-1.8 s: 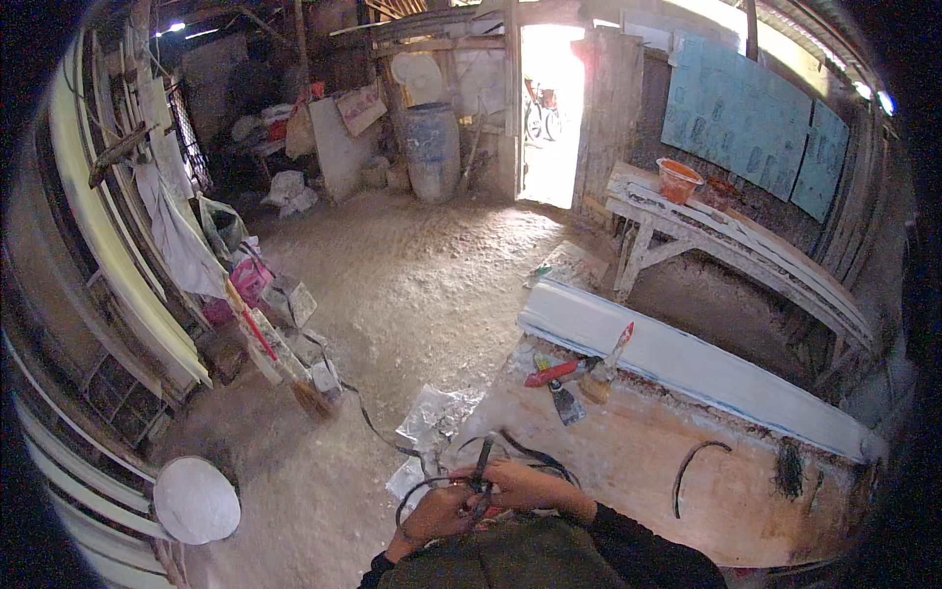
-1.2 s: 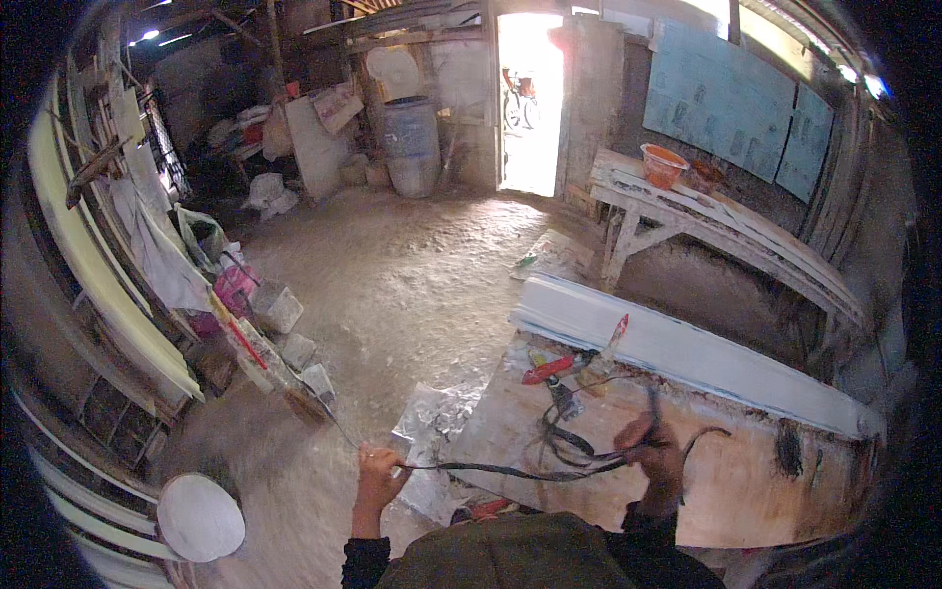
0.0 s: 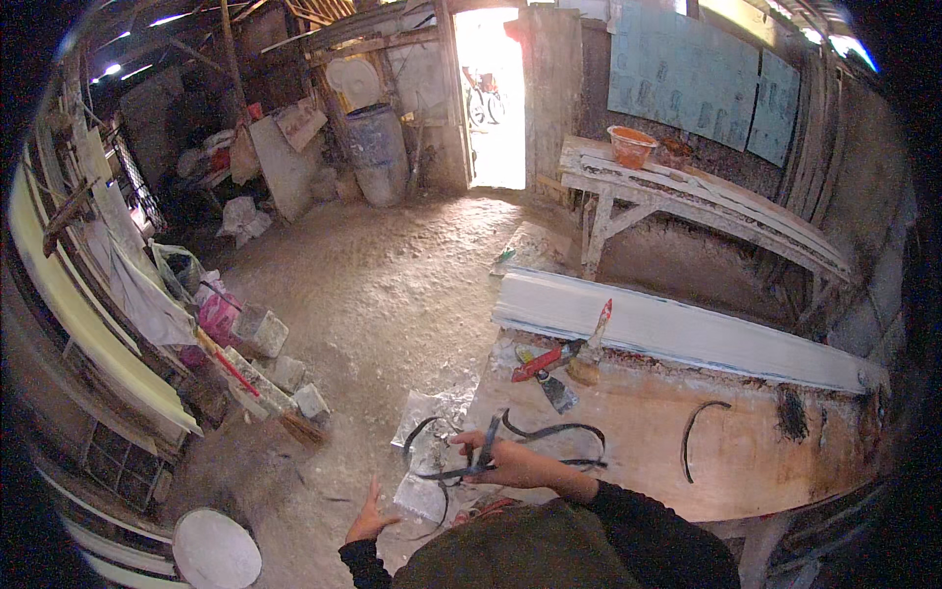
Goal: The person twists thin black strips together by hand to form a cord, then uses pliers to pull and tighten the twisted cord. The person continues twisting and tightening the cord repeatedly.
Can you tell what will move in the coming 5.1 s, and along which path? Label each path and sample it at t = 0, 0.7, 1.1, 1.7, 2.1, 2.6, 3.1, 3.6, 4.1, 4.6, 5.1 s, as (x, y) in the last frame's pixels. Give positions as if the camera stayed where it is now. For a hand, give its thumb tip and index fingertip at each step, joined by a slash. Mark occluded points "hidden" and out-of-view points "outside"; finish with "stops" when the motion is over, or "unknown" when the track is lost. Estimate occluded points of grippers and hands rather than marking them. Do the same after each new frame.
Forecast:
long thin black strip: (478, 464) (450, 456) (495, 459) (500, 476) (466, 482) (481, 464) (505, 496) (553, 436) (477, 465) (504, 473) (565, 417)
left hand: (404, 523)/(376, 481) (315, 474)/(318, 467) (275, 467)/(283, 458) (474, 502)/(457, 459) (406, 500)/(407, 493) (267, 497)/(277, 493) (258, 487)/(262, 482) (324, 466)/(307, 449) (466, 472)/(469, 447) (437, 461)/(434, 455) (511, 475)/(510, 464)
right hand: (470, 479)/(456, 444) (554, 453)/(552, 447) (646, 409)/(651, 403) (529, 467)/(522, 458) (532, 474)/(538, 461) (650, 428)/(657, 421) (704, 446)/(710, 441) (719, 440)/(721, 429) (491, 472)/(483, 461) (563, 490)/(555, 494) (621, 435)/(605, 428)

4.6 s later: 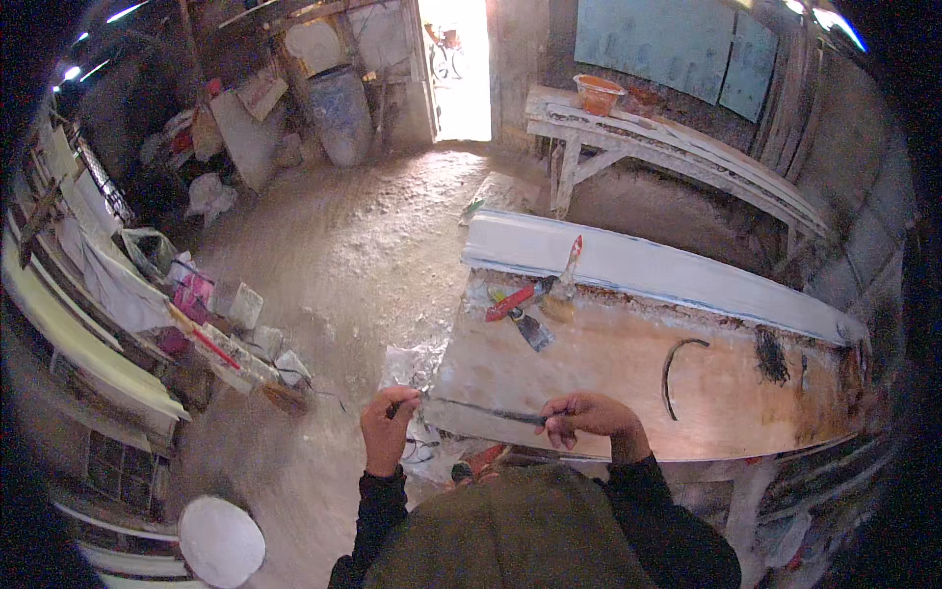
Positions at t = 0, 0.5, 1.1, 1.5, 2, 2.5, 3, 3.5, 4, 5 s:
long thin black strip: (486, 411) (542, 350) (552, 346) (553, 347) (549, 355) (559, 360) (565, 353) (563, 355) (566, 352) (539, 378)
left hand: (417, 404)/(414, 398) (494, 414)/(491, 403) (546, 381)/(542, 369) (553, 385)/(546, 365) (545, 389)/(541, 369) (542, 397)/(543, 381) (547, 394)/(547, 385) (543, 392)/(544, 394) (544, 390)/(544, 393) (503, 362)/(506, 356)
right hand: (548, 425)/(540, 430) (601, 365)/(584, 358) (564, 360)/(561, 360) (562, 356)/(562, 355) (555, 369)/(554, 366) (585, 311)/(560, 314) (585, 305)/(565, 307) (587, 306)/(571, 308) (592, 307)/(575, 305) (561, 413)/(545, 390)

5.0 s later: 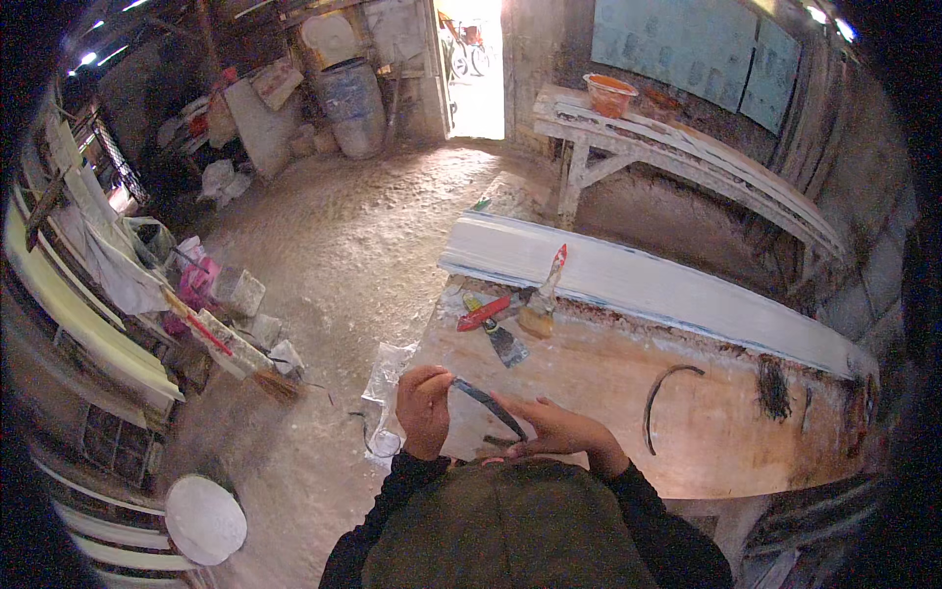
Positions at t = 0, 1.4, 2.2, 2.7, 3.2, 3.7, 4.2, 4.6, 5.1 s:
long thin black strip: (487, 402) (485, 412) (355, 402) (355, 426) (370, 415) (469, 451) (464, 429) (456, 414) (450, 430)
left hand: (448, 381)/(447, 375) (477, 382)/(478, 372) (231, 367)/(239, 363) (247, 409)/(248, 410) (269, 420)/(266, 413) (460, 435)/(454, 400) (451, 419)/(447, 388) (469, 422)/(460, 387) (446, 419)/(461, 417)
right hand: (509, 441)/(497, 413) (488, 377)/(468, 377) (450, 421)/(460, 440) (445, 435)/(454, 448) (454, 422)/(464, 434) (455, 418)/(461, 433) (463, 415)/(455, 414) (463, 412)/(462, 405) (445, 431)/(428, 388)

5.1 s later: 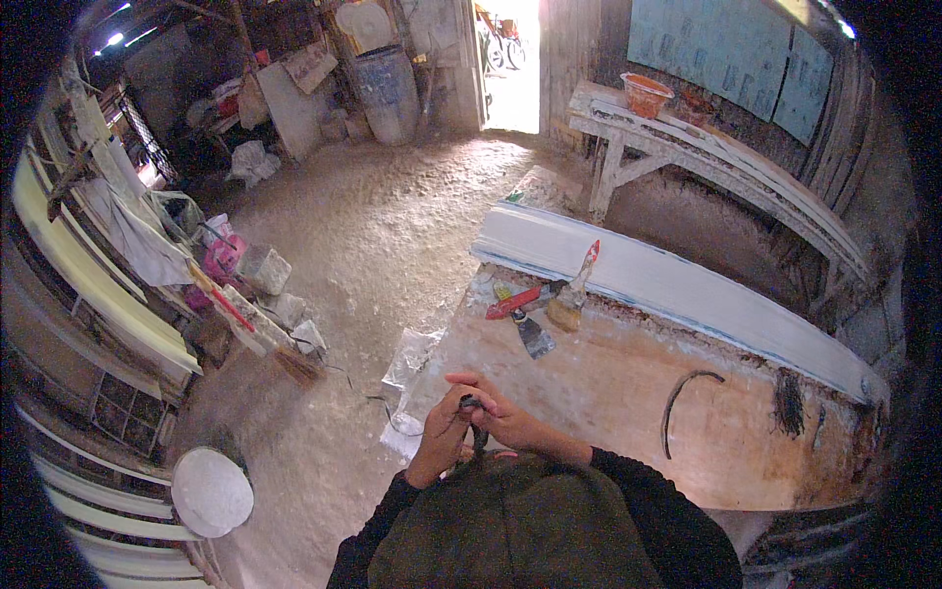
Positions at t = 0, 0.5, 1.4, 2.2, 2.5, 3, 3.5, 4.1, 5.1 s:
long thin black strip: (474, 415) (465, 412) (486, 416) (400, 411) (381, 421) (374, 439) (435, 424) (467, 436) (475, 397)
left hand: (472, 404)/(486, 403) (452, 385)/(467, 383) (484, 404)/(496, 391) (297, 372)/(310, 373) (270, 390)/(280, 390) (268, 418)/(274, 410) (426, 435)/(394, 388) (477, 446)/(478, 425) (458, 400)/(461, 398)
right hand: (470, 416)/(455, 372) (474, 404)/(471, 390) (477, 408)/(472, 399) (456, 437)/(464, 441) (455, 444)/(463, 452) (463, 455)/(465, 458) (490, 440)/(492, 434) (487, 438)/(478, 426) (488, 403)/(489, 392)

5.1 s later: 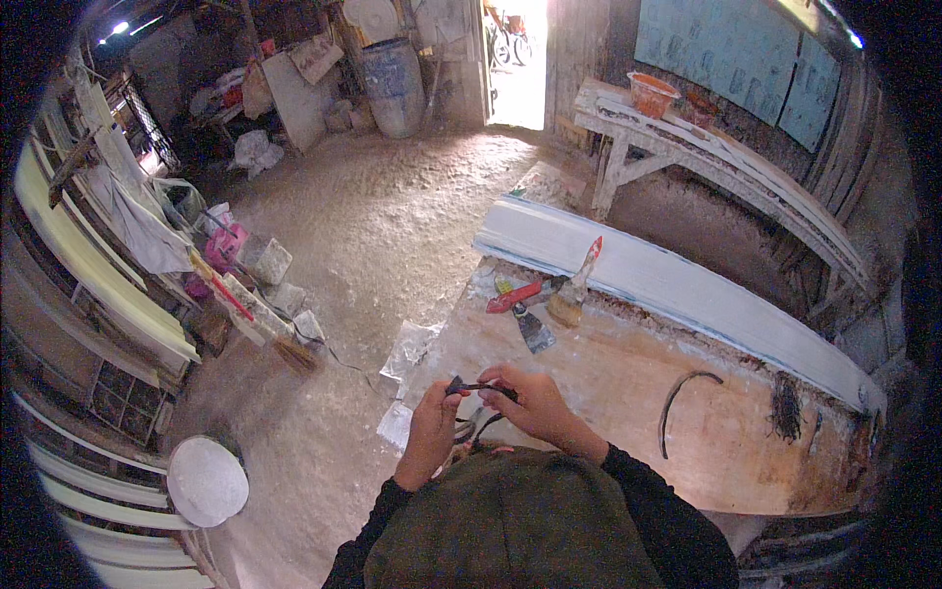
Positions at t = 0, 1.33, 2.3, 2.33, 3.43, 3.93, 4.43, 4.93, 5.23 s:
long thin black strip: (474, 390) (466, 401) (379, 431) (379, 432) (478, 406) (470, 401) stops
left hand: (457, 393)/(460, 391) (475, 405)/(475, 397) (289, 395)/(301, 394) (294, 395)/(305, 393) (469, 414)/(480, 388) (455, 400)/(466, 379) (447, 394)/(455, 374) (474, 408)/(475, 373) (486, 407)/(479, 371)
right hand: (487, 397)/(488, 386) (471, 400)/(460, 373) (453, 448)/(467, 448) (453, 448)/(467, 449) (493, 395)/(486, 422) (499, 395)/(475, 401) (485, 409)/(475, 405) (475, 402)/(471, 400) (471, 400)/(481, 394)

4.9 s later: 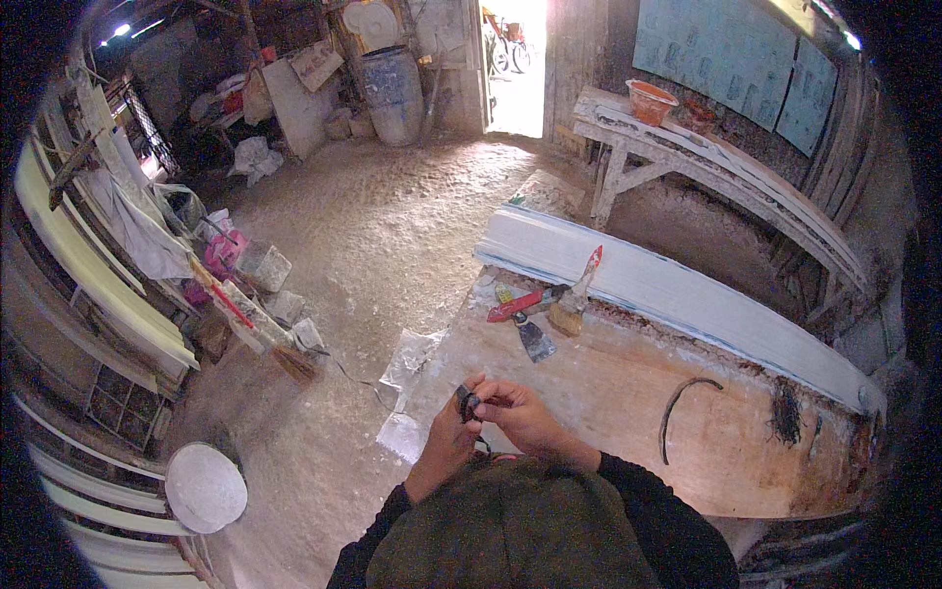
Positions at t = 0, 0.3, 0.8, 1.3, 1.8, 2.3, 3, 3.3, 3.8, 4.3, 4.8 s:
long thin black strip: (467, 403) (471, 404) (449, 411) (394, 420) (383, 432) (401, 419) (447, 436) (469, 413) (454, 401) (458, 413) (439, 426)
left hand: (478, 417)/(478, 382) (490, 416)/(483, 380) (448, 400)/(462, 399) (298, 385)/(325, 389) (284, 407)/(303, 410) (313, 410)/(326, 407) (482, 450)/(488, 414) (458, 418)/(463, 397) (458, 401)/(461, 391) (479, 423)/(472, 408) (441, 416)/(449, 419)
right hand: (479, 411)/(475, 409) (475, 409)/(485, 403) (468, 415)/(467, 375) (447, 451)/(448, 444) (463, 449)/(470, 452) (462, 440)/(475, 445) (471, 450)/(479, 454) (486, 400)/(488, 431) (475, 404)/(465, 401) (470, 416)/(477, 410) (454, 456)/(443, 392)

